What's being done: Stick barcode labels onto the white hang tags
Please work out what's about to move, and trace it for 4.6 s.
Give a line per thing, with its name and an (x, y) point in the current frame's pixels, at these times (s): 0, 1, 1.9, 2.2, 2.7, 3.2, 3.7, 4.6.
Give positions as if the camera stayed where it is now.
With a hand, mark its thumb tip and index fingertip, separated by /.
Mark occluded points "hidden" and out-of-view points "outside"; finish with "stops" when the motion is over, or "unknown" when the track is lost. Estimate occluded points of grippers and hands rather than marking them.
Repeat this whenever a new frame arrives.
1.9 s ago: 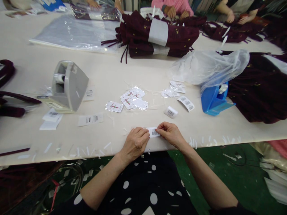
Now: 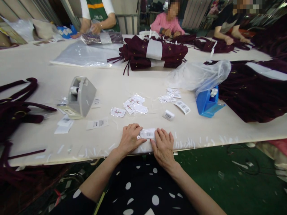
white hang tag in clear sleeve: (147, 134) (152, 133) (176, 108) (177, 92) (175, 92) stops
white hang tag in clear sleeve: (140, 109) (140, 109) (140, 109) (140, 109) (140, 109) (141, 109) (141, 109) (160, 127)
white barcode label: (149, 134) (153, 133) (179, 107) (178, 92) hidden hidden hidden hidden
left hand: (145, 139)/(143, 130) (156, 138)/(151, 132) (154, 120)/(153, 124) (148, 122)/(147, 120) (142, 117)/(143, 116) (140, 112)/(140, 106) (142, 111)/(142, 113) (158, 135)/(156, 131)
right hand: (153, 141)/(154, 132) (161, 133)/(157, 129) (181, 105)/(180, 108) (186, 89)/(185, 92) (170, 116)/(172, 113) (170, 117)/(171, 114) (172, 117)/(172, 113) (159, 131)/(161, 129)

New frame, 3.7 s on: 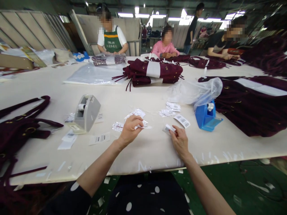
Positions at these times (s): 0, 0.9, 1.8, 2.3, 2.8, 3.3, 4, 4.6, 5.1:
white hang tag in clear sleeve: (142, 124) (160, 143) (161, 148) (164, 147) (160, 151) (159, 150) (158, 149) (158, 150) (156, 148)
white barcode label: (169, 129) (169, 129) (169, 129) (169, 129) (169, 129) (169, 129) (169, 129) (169, 130) (160, 157)
left hand: (142, 126)/(142, 128) (158, 151)/(157, 147) (156, 151)/(153, 156) (158, 152)/(156, 156) (156, 148)/(153, 154) (144, 147)/(141, 153) (147, 153)/(153, 150) (150, 156)/(155, 153) (156, 150)/(159, 140)
right hand: (172, 131)/(172, 127) (159, 147)/(161, 144) (169, 143)/(165, 143) (159, 149)/(159, 150) (167, 146)/(166, 149) (165, 147)/(166, 151) (163, 147)/(165, 151) (171, 134)/(173, 136) (163, 152)/(161, 150)

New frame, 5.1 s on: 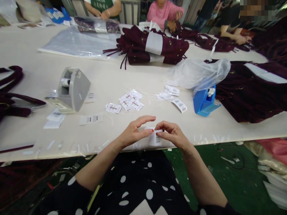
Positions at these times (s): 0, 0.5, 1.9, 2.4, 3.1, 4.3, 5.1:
white barcode label: (157, 138) (155, 139) (192, 155) (180, 160) (174, 159) (156, 131) (151, 131)
left hand: (152, 131)/(155, 122) (156, 141)/(156, 142) (172, 167)/(170, 164) (176, 149)/(171, 154) (172, 152)/(164, 145) (147, 143)/(151, 142) (145, 140)/(148, 136)
right hand: (159, 134)/(157, 132) (159, 133)/(157, 127) (184, 144)/(171, 131) (170, 156)/(161, 134) (166, 154)/(159, 131) (161, 130)/(163, 132) (156, 131)/(158, 133)

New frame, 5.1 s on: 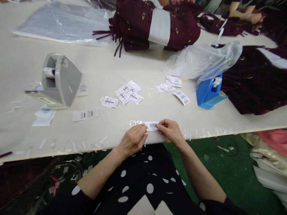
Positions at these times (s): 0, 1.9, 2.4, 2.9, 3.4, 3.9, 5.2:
white hang tag in clear sleeve: (151, 127) hidden hidden (156, 131) (156, 131) (156, 131) (150, 132)
white barcode label: (152, 126) hidden hidden (155, 127) (156, 127) (163, 124) (163, 126)

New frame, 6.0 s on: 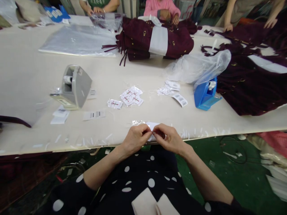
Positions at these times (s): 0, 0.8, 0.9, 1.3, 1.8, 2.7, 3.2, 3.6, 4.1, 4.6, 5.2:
white barcode label: (152, 134) (152, 125) (151, 125) (155, 126) (153, 125) stops
left hand: (151, 133)/(150, 136) (149, 132)/(149, 126) (149, 133)/(148, 127) (144, 135)/(150, 131) (148, 132)/(149, 129) (147, 130)/(147, 130) (147, 130)/(149, 127) (146, 131)/(151, 128) (146, 131)/(151, 128) (146, 131)/(151, 128) (147, 131)/(148, 130)
right hand: (157, 135)/(154, 133) (157, 126)/(155, 127) (156, 126)/(155, 127) (160, 124)/(161, 127) (157, 124)/(158, 127) (157, 126)/(157, 128) (157, 125)/(156, 128) (156, 125)/(156, 128) (157, 125)/(158, 124) (154, 132)/(152, 125) (150, 134)/(149, 126)

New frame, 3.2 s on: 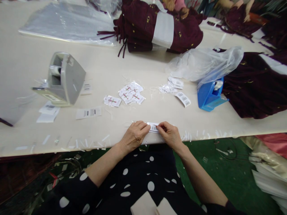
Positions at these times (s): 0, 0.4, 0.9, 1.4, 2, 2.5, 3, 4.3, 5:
white hang tag in clear sleeve: (153, 127) (152, 127) (154, 127) (151, 127) (150, 126) (153, 128) (150, 128) (153, 130) (166, 119)
white barcode label: (153, 127) (153, 127) (154, 127) (152, 127) (153, 128) (154, 128) (150, 127) (153, 130) (167, 119)
left hand: (148, 131)/(151, 128) (147, 133)/(152, 129) (147, 132)/(152, 129) (148, 133)/(152, 129) (148, 133)/(149, 131) (146, 131)/(149, 126) (147, 132)/(147, 120) (152, 133)/(148, 135) (147, 120)/(143, 124)
right hand: (159, 127)/(158, 129) (158, 127)/(158, 129) (158, 126)/(160, 125) (156, 134)/(153, 126) (152, 136)/(151, 127) (158, 134)/(158, 125) (154, 133)/(156, 124) (159, 131)/(156, 125) (172, 116)/(170, 115)

